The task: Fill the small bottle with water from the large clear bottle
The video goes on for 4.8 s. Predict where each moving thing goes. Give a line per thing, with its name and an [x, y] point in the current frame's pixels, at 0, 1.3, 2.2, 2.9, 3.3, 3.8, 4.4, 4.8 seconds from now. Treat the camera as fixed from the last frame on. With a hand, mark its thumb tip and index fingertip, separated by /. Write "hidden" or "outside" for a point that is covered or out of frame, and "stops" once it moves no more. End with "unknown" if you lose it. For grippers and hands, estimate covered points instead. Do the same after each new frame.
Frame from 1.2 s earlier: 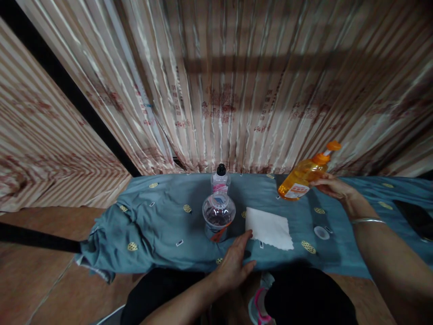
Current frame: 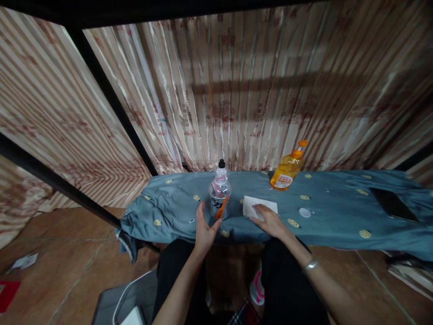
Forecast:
white paper tissue: [259, 208] [245, 205] stops
large clear bottle with orange label: [219, 199] [206, 193] stops
small clear bottle with pink label: [221, 174] [226, 174] [248, 196] [240, 195] [241, 192] [240, 196] stops
small black bottle cap: [222, 163] [233, 159] [257, 181] [244, 180] stops
left hand: [220, 218]/[204, 202] [209, 211]/[193, 202] [230, 207]/[235, 202] [245, 207]/[238, 191] [246, 203]/[240, 194] stops
right hand: [253, 214]/[254, 206] [226, 162]/[227, 158] [249, 185]/[250, 182] [238, 184]/[238, 181] [238, 182]/[237, 175] [236, 183]/[235, 179] [240, 182]/[239, 176] [240, 182]/[242, 175]

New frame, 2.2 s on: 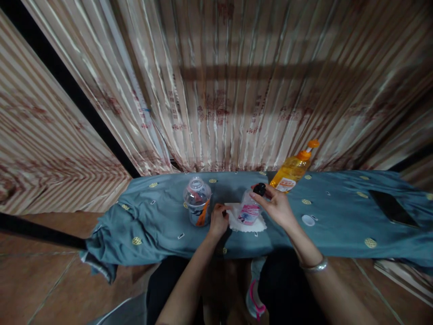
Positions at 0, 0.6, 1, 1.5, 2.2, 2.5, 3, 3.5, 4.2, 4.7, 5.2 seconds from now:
small clear bottle with pink label: [250, 208] [239, 205] [239, 200] [238, 202] [238, 202] [239, 203] [237, 201] [238, 203] stops
small black bottle cap: [260, 189] [244, 188] [242, 186] [242, 187] [241, 186] [244, 187] [239, 183] [243, 187] [248, 189] [255, 183] [270, 201]
left hand: [225, 216]/[232, 209] [244, 217]/[235, 197] [245, 213]/[238, 201] [242, 214]/[236, 200] [241, 216]/[236, 201] [243, 217]/[238, 202] [242, 215]/[235, 201] [243, 216]/[237, 203] [245, 218]/[240, 202] [245, 217]/[240, 202] [243, 219]/[234, 200]
right hand: [250, 193]/[251, 189] [237, 193]/[236, 188] [236, 189]/[234, 181] [235, 192]/[233, 186] [240, 190]/[238, 183] [240, 190]/[241, 180] [243, 188]/[243, 185] [239, 194]/[239, 180] [241, 194]/[242, 184] [252, 188]/[250, 180] [267, 197]/[267, 192]

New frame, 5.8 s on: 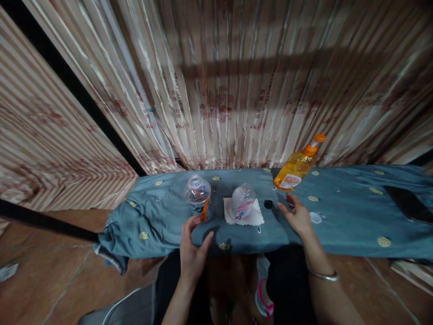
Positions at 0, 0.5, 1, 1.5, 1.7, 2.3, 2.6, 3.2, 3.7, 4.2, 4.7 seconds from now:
large clear bottle with orange label: [198, 198] [198, 195] [239, 249] [302, 245] [307, 242] [310, 236] [314, 238] [322, 243] [331, 246] [331, 250] [332, 254]
left hand: [210, 230]/[197, 216] [210, 204]/[195, 195] [258, 276]/[247, 242] [246, 217]/[222, 187] [247, 211]/[236, 188] [250, 211]/[244, 194] [251, 211]/[244, 194] [250, 212]/[246, 196] [250, 212]/[245, 196] [250, 211]/[242, 195] [248, 211]/[240, 194]
right hand: [279, 201]/[283, 196] [274, 224]/[276, 217] [277, 260]/[245, 255] [337, 271]/[311, 260] [341, 264]/[319, 252] [343, 257]/[324, 239] [352, 264]/[332, 246] [370, 275]/[346, 254] [380, 284]/[364, 258] unknown

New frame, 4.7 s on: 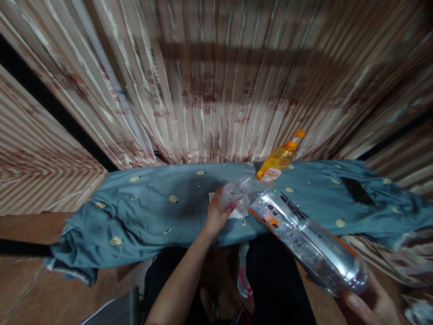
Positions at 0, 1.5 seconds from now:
right hand: [343, 282]/[334, 249] [334, 285]/[341, 253]

